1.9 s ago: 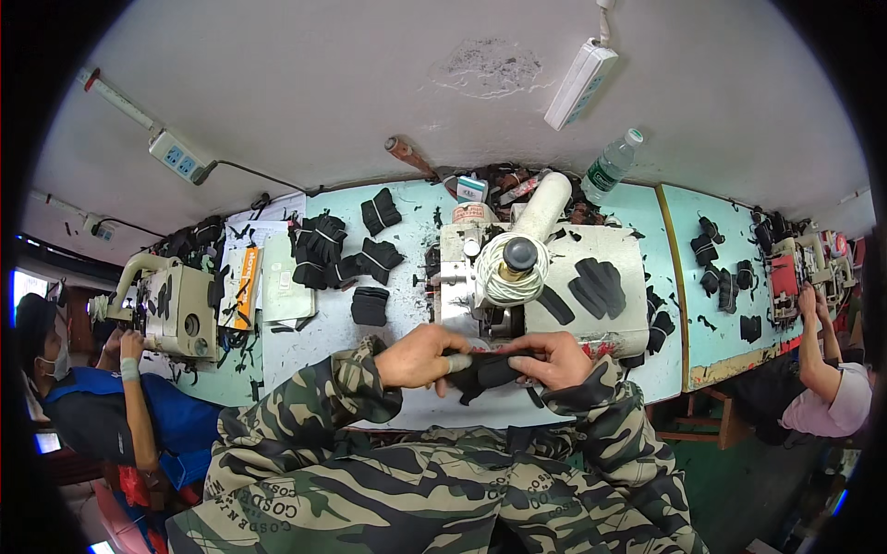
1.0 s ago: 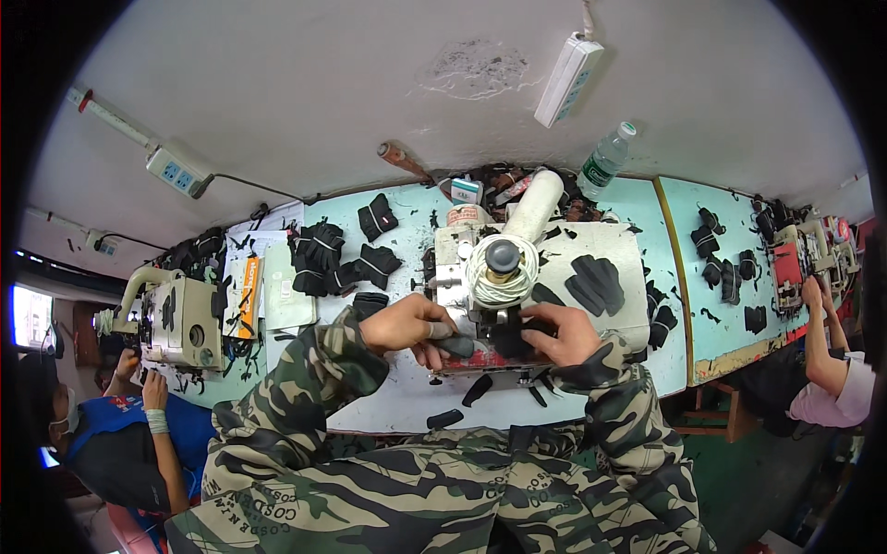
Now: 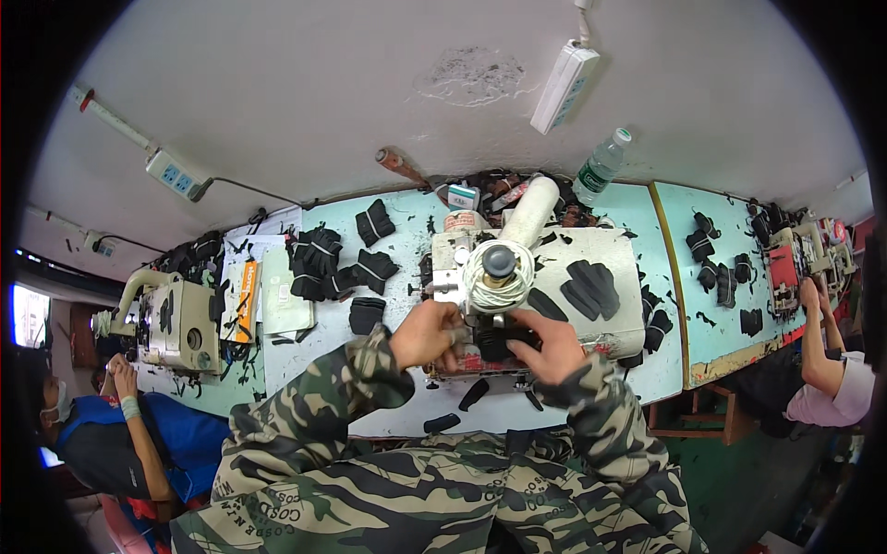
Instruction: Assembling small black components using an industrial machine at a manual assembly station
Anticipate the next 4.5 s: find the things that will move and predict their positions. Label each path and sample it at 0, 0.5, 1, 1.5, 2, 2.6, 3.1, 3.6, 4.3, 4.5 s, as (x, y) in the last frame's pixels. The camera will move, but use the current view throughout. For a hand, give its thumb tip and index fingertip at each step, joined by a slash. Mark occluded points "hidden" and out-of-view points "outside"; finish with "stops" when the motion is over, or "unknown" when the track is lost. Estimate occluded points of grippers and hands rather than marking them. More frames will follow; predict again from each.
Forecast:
stack of black oblong pieces: (499, 341) (571, 323) (577, 324) (584, 321) (610, 353) (641, 394) (645, 445) (481, 397) hidden hidden
left hand: (462, 332)/(461, 338) (552, 363)/(565, 344) (563, 363)/(574, 352) (584, 336)/(572, 275) (591, 348)/(597, 330) (638, 401)/(646, 388) (658, 448)/(657, 424) (473, 377)/(488, 383) (469, 447)/(460, 453) (462, 474)/(462, 472)
right hand: (511, 349)/(507, 336) (586, 337)/(592, 320) (586, 339)/(590, 322) (588, 340)/(597, 315) (559, 282)/(568, 228) (644, 406)/(654, 385) (656, 436)/(655, 421) (499, 387)/(500, 387) (491, 352)/(505, 347) (500, 336)/(509, 335)

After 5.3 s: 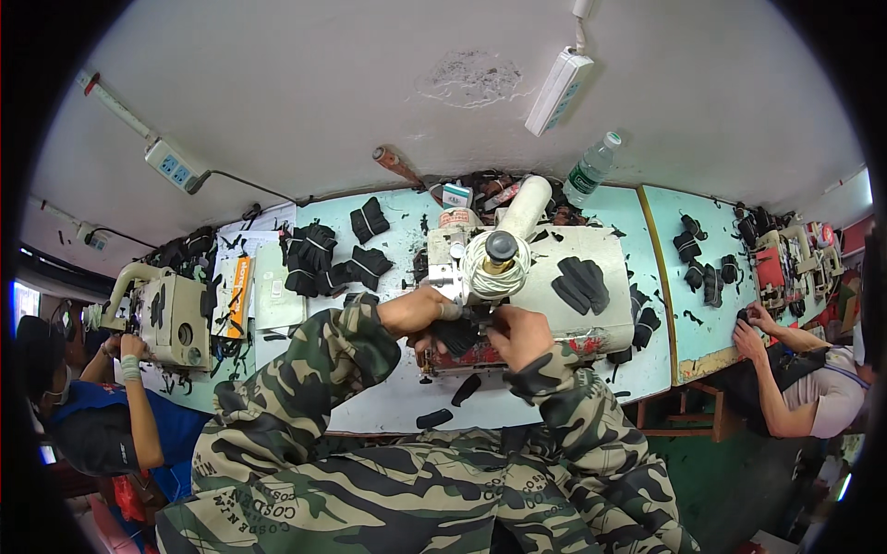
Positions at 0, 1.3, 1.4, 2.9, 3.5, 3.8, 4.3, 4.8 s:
stack of black oblong pieces: (455, 334) (456, 341) (452, 342) (473, 342) (477, 337) (478, 333) (473, 335) (469, 338)
left hand: (456, 312)/(455, 335) (455, 322)/(456, 337) (452, 322)/(453, 338) (467, 323)/(472, 334) (466, 318)/(472, 327) (448, 319)/(456, 327) (448, 320)/(452, 329) (471, 319)/(477, 329)
right hand: (493, 328)/(497, 319) (505, 341)/(508, 339) (512, 336)/(515, 332) (509, 338)/(509, 325) (512, 339)/(513, 328) (523, 344)/(521, 330) (522, 343)/(520, 330) (576, 311)/(585, 291)

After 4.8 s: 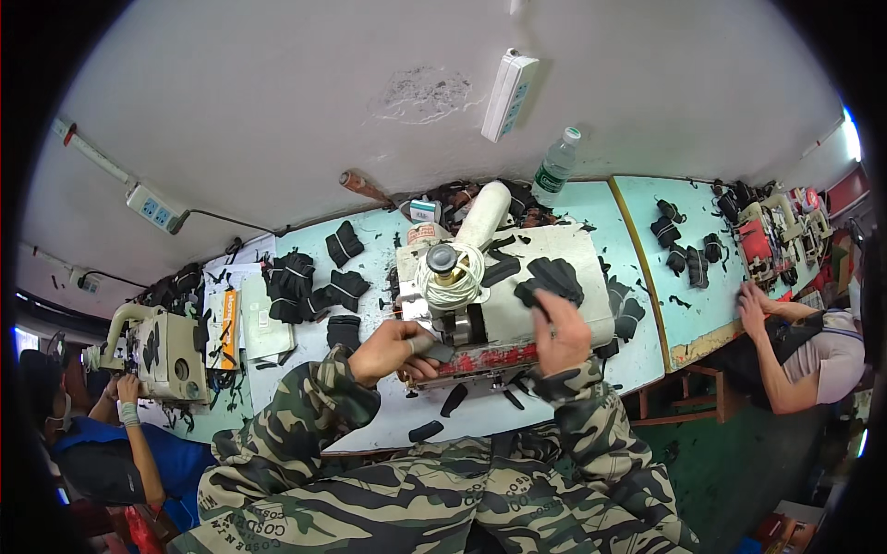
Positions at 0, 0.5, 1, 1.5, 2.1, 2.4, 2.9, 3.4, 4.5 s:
stack of black oblong pieces: (438, 352) (446, 366) (452, 339) (539, 298) stops
bundle of black oblong pieces: (344, 332) (344, 332) (344, 332) (344, 332) (344, 332) (327, 338) (324, 341) (427, 373) (597, 370)
left hand: (425, 335)/(434, 344) (436, 367)/(439, 376) (430, 340)/(427, 358) (456, 374)/(457, 380) (433, 395)/(437, 394) (337, 366)/(329, 348) (321, 355)/(320, 333) (420, 399)/(414, 379) (586, 388)/(582, 376)
right hand: (527, 316)/(534, 296) (453, 371)/(452, 363) (462, 346)/(464, 338) (550, 294)/(548, 279) (530, 278)/(535, 264) (520, 342)/(526, 316) (467, 377)/(472, 358) (449, 389)/(447, 369) (605, 394)/(597, 386)

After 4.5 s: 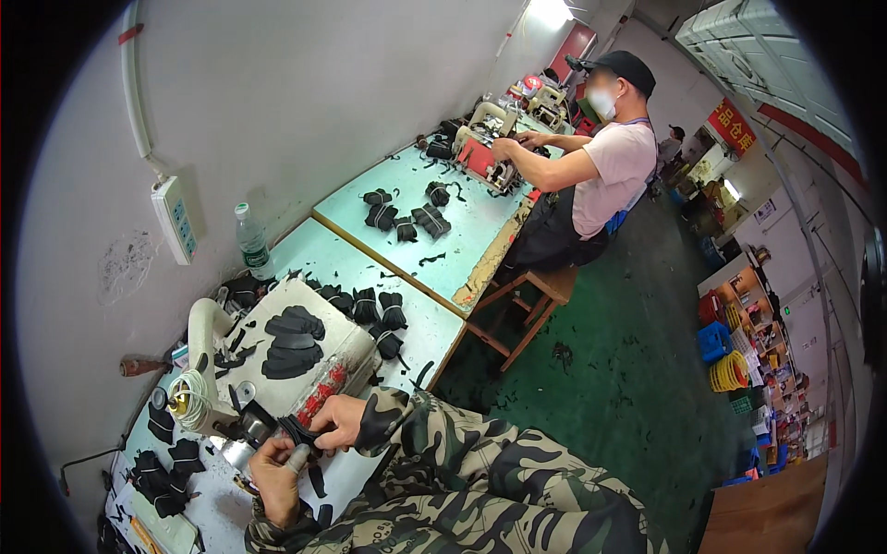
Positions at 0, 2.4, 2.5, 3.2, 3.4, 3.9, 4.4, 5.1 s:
bundle of black oblong pieces: (299, 432) (209, 504) (209, 504) (191, 498) (188, 491) (194, 487) (190, 502) (202, 489)
left hand: (305, 450)/(293, 444) (202, 503)/(217, 494) (201, 502)/(215, 494) (188, 489)/(199, 499) (181, 485)/(195, 494) (183, 483)/(195, 488) (185, 492)/(197, 497) (194, 485)/(205, 489)
right hand: (318, 446)/(316, 441) (220, 497)/(223, 486) (220, 496)/(223, 485) (217, 468)/(218, 460) (213, 459)/(209, 451) (223, 464)/(220, 458) (242, 504)/(234, 499) (219, 470)/(215, 462)

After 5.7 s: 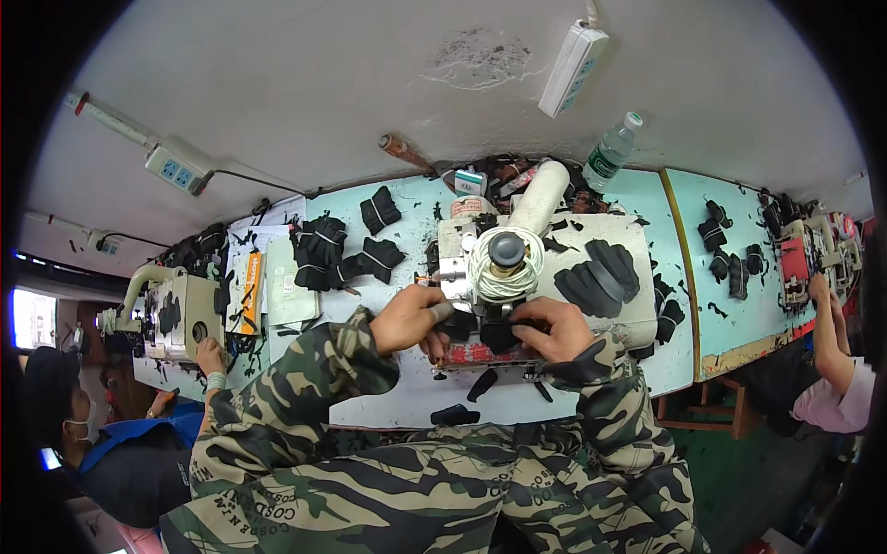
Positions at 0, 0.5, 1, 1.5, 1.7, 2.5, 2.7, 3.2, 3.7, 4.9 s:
bundle of black oblong pieces: (482, 332) (492, 333) (509, 333) (475, 363) (469, 373) (455, 341) (476, 340) (492, 362) (454, 340) (482, 336)
left hand: (449, 306)/(450, 320) (458, 313)/(461, 324) (471, 351)/(470, 348) (466, 386)/(473, 354) (463, 391)/(475, 364) (450, 322)/(450, 339) (474, 321)/(473, 338) (493, 343)/(491, 355) (455, 318)/(455, 336) (466, 319)/(471, 332)
right hand: (521, 331)/(517, 321) (532, 328)/(527, 316) (530, 334)/(531, 308) (475, 385)/(494, 345) (457, 394)/(488, 345) (507, 334)/(509, 333) (515, 329)/(519, 319) (522, 356)/(525, 346) (531, 341)/(531, 336) (523, 332)/(523, 319)

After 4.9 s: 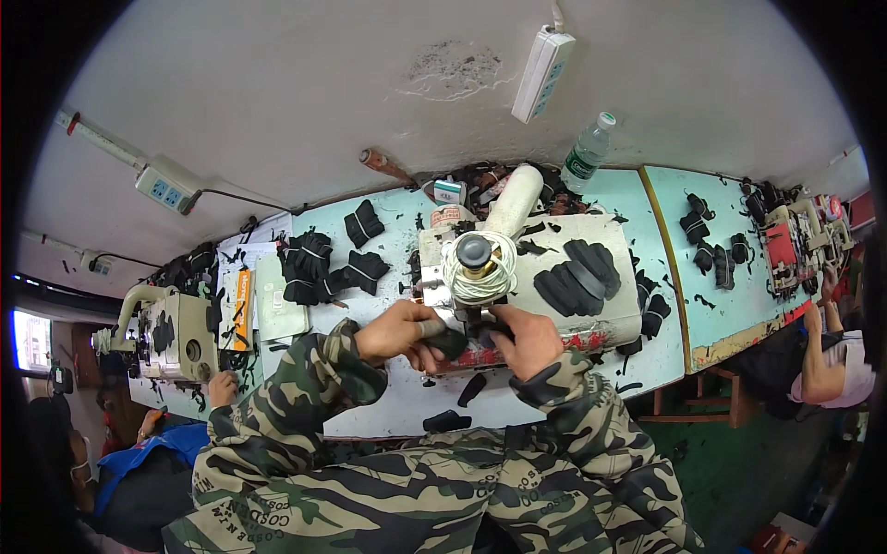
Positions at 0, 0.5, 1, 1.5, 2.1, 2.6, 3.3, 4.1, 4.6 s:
bundle of black oblong pieces: (457, 339) (467, 336) (471, 336) (482, 336) (551, 303) (551, 303) (551, 303) (551, 303) (536, 312)
left hand: (439, 324)/(445, 336) (428, 322)/(432, 333) (430, 327)/(436, 335) (454, 326)/(459, 336) (455, 355)/(463, 356) (426, 334)/(425, 352) (513, 392)/(521, 375) (537, 342)/(515, 284) (517, 366)/(495, 305)
right hand: (495, 333)/(495, 321) (505, 335)/(503, 320) (494, 337)/(492, 319) (505, 338)/(505, 322) (510, 357)/(515, 342) (487, 350)/(491, 342) (622, 282)/(628, 266) (595, 314)/(605, 314) (606, 308)/(609, 316)

